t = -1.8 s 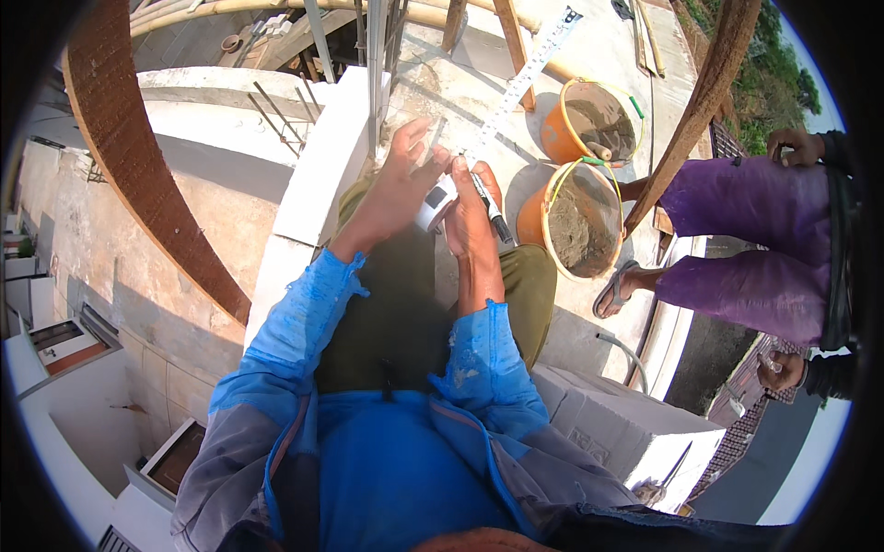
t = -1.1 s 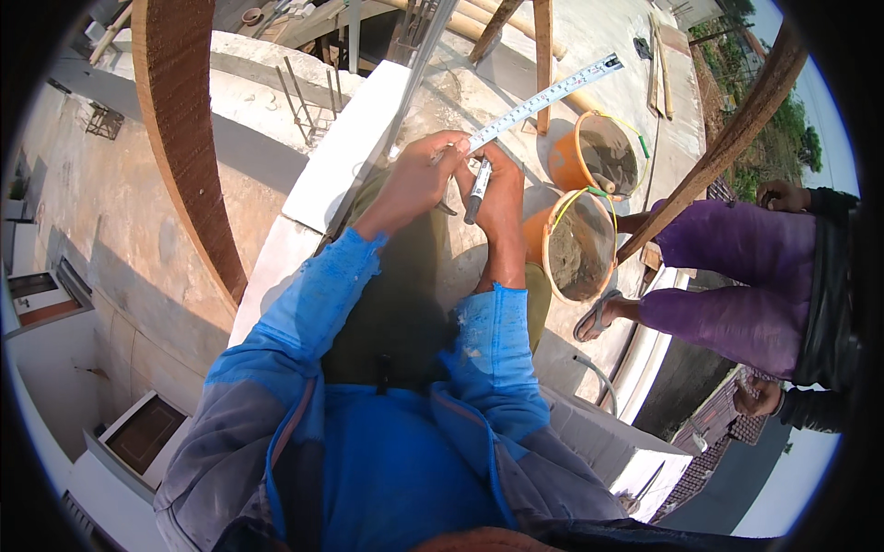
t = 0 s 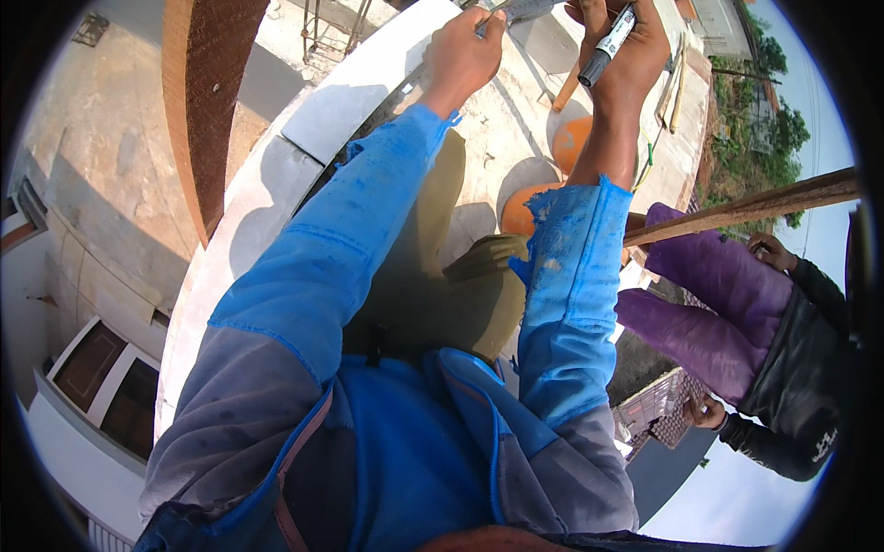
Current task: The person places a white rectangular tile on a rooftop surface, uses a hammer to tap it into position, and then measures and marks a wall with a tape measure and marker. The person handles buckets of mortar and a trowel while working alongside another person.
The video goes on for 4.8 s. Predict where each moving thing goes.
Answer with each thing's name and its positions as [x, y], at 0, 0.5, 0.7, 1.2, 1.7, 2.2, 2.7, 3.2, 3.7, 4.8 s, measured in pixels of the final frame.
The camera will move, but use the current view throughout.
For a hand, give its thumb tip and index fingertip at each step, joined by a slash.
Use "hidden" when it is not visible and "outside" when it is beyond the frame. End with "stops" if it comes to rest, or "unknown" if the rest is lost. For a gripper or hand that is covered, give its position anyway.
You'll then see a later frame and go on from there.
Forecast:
tape measure with extended blade: [521, 10] [521, 11] [518, 10] [520, 10] outside outside outside outside outside outside
black and white marker: [609, 44] [612, 40] [611, 37] [615, 33] [663, 72] [721, 51] [723, 32] [723, 29] [725, 34] [774, 65]
left hand: [505, 20]/[490, 25] [505, 20]/[490, 25] [504, 20]/[490, 26] [506, 19]/[493, 26] [502, 20]/[486, 23] [501, 20]/[490, 27] [499, 20]/[488, 26] [498, 21]/[487, 28] [496, 18]/[484, 30] outside/[557, 3]
right hand: [591, 0]/[594, 1] outside outside outside [667, 13]/[655, 6] outside outside outside outside unknown

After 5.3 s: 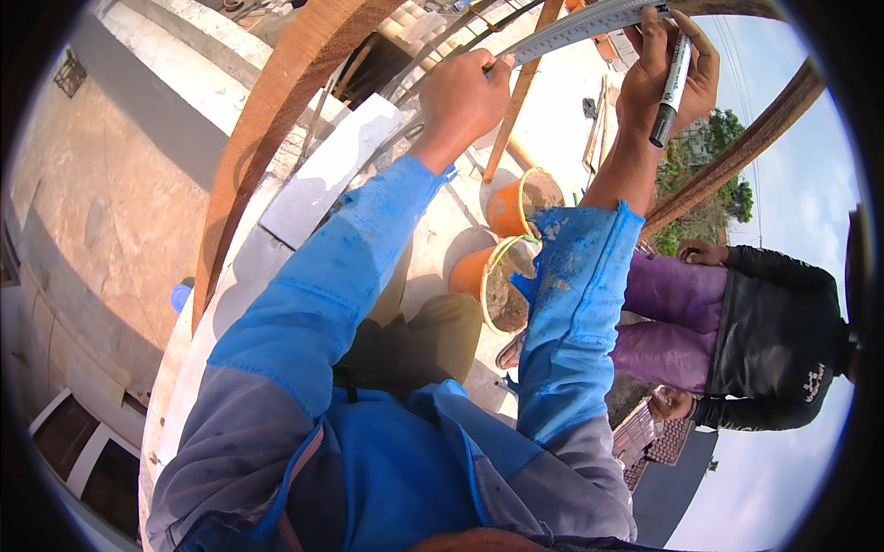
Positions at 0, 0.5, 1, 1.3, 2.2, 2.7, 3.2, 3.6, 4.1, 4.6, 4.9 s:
tape measure with extended blade: [550, 40] [561, 33] [554, 35] [553, 35] [545, 36] [547, 38] [611, 25] outside outside outside outside
black and white marker: [674, 86] [682, 85] [675, 72] [675, 63] [728, 80] [728, 78] [760, 157] [766, 77] [787, 96] [787, 85] [784, 79]
left hand: [509, 60]/[490, 76] [514, 55]/[496, 76] [514, 56]/[496, 78] [507, 54]/[492, 74] [500, 64]/[486, 84] [500, 65]/[488, 87] [558, 45]/[539, 58] outside/[601, 12] [647, 3]/[608, 16] outside/[603, 12] outside/[604, 11]
right hand: [657, 20]/[667, 11] [662, 19]/[673, 21] [654, 9]/[665, 9] [666, 8]/[667, 3] [682, 13]/[682, 12] [684, 23]/[689, 30] [763, 96]/[754, 77] unknown

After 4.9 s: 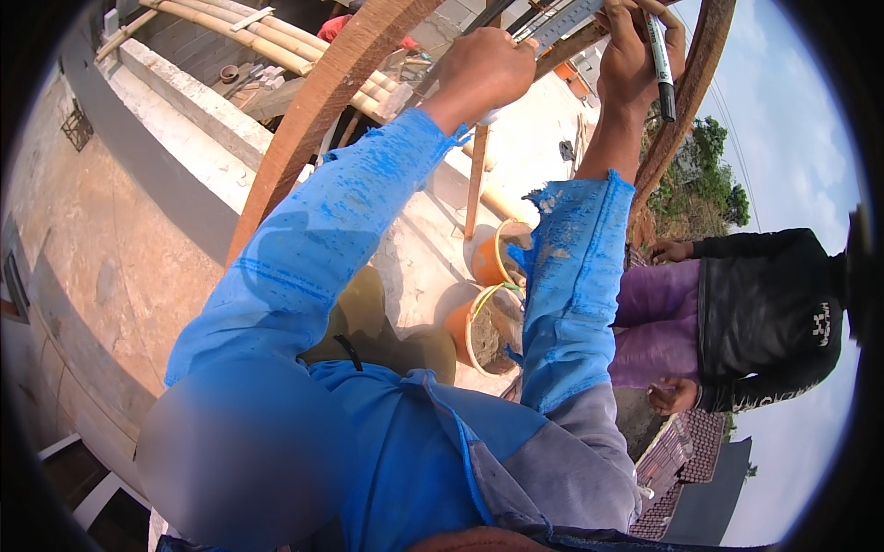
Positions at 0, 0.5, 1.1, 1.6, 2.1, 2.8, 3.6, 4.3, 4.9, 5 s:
tape measure with extended blade: [555, 29] [566, 18] [568, 18] [567, 20] [567, 26] outside outside outside [654, 6] [650, 7]
black and white marker: [660, 62] [711, 62] outside outside [767, 72] [729, 253] [751, 199] [817, 227] [829, 168] hidden
left hand: [529, 45]/[506, 70] [526, 46]/[510, 72] [525, 48]/[511, 75] [523, 48]/[508, 73] [522, 53]/[502, 79] outside outside outside/[608, 21] [634, 5]/[617, 19] [638, 7]/[625, 24]
right hand: [621, 4]/outside [685, 5]/[694, 3] outside outside [727, 5]/[724, 5] [751, 198]/[739, 175] [750, 160]/[722, 147] [801, 177]/[773, 187] [806, 124]/[791, 132] unknown

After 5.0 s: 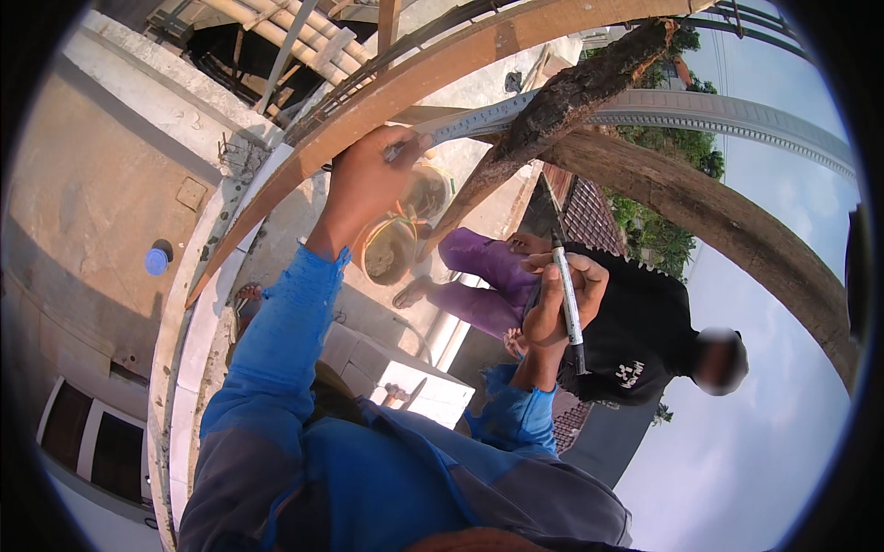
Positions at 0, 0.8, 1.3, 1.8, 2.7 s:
tape measure with extended blade: [461, 126] [471, 119] [478, 117] [482, 117] [373, 200]
black and white marker: [568, 302] [649, 220] [655, 222] [660, 223] [630, 202]
left hand: [430, 145]/[422, 150] [429, 138]/[421, 138] [427, 137]/[421, 135] [432, 137]/[424, 134] [331, 249]/[334, 256]
right hand: [558, 270]/[573, 261] [623, 164]/[643, 148] [625, 156]/[646, 145] [628, 166]/[650, 154] [618, 165]/[635, 157]

